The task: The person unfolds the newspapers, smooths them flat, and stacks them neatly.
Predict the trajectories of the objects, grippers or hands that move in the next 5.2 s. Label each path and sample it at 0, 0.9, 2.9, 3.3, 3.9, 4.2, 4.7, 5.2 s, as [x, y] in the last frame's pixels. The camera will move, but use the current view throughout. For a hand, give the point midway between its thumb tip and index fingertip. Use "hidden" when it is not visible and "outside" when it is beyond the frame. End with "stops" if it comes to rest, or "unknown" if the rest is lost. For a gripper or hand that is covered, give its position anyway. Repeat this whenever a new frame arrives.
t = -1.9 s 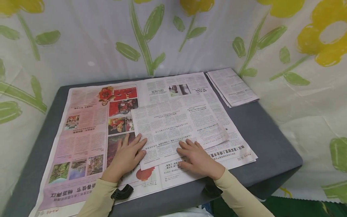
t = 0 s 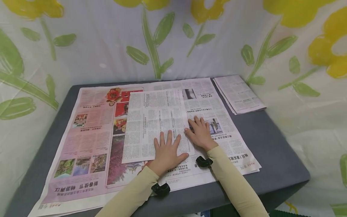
newspaper with red-orange page: [157, 124] [157, 123] [136, 126] [143, 128] [154, 127] [158, 128] [162, 126] [161, 126]
right hand: [184, 124] [185, 122] [180, 136] [187, 134] [197, 129] [200, 128] [174, 150] [169, 157]

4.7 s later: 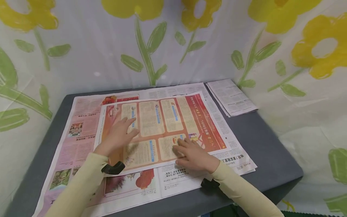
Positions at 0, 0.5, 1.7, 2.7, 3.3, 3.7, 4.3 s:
newspaper with red-orange page: [159, 130] [159, 131] [148, 142] [144, 144] [150, 139] stops
right hand: [172, 153] [167, 162] [175, 151] [174, 135] [171, 126] [171, 120] [171, 120]

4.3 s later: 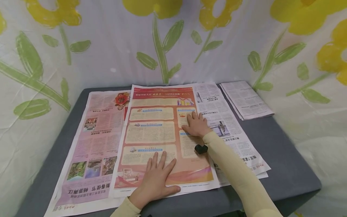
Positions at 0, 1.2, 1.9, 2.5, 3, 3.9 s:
left hand: [175, 173] [172, 164] [113, 159] [111, 158] [109, 156] [111, 159]
right hand: [182, 120] [160, 135] [123, 170] unknown

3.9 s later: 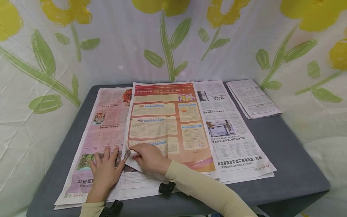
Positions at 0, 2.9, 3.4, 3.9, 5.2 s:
left hand: [118, 154] [83, 163] [82, 164] unknown

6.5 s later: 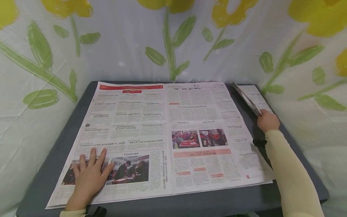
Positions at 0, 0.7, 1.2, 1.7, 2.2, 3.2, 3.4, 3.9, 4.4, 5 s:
newspaper with red masthead and red-orange page: [253, 101] [216, 108] [170, 127] [163, 131] [164, 131] [179, 127] [183, 128] [186, 130] [185, 131] [178, 130]
left hand: [107, 156] [107, 156] [107, 156] [122, 148] [136, 143] stops
right hand: [257, 114] [214, 105] [155, 139] [143, 148] [144, 149] [204, 129] [214, 133] [239, 137] [199, 152] [187, 159]

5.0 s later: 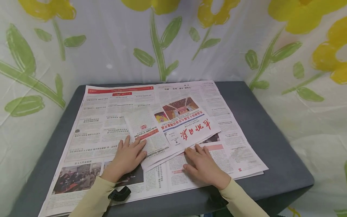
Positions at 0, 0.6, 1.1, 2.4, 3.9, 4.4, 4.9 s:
newspaper with red masthead and red-orange page: [171, 130] [165, 131] [160, 133] [160, 133] [119, 132] [123, 136] [131, 135]
left hand: [144, 146] [157, 162] [181, 169] [172, 135] unknown
right hand: [181, 157] [183, 142] [180, 125] [188, 130] [186, 131] [187, 132] [184, 135]

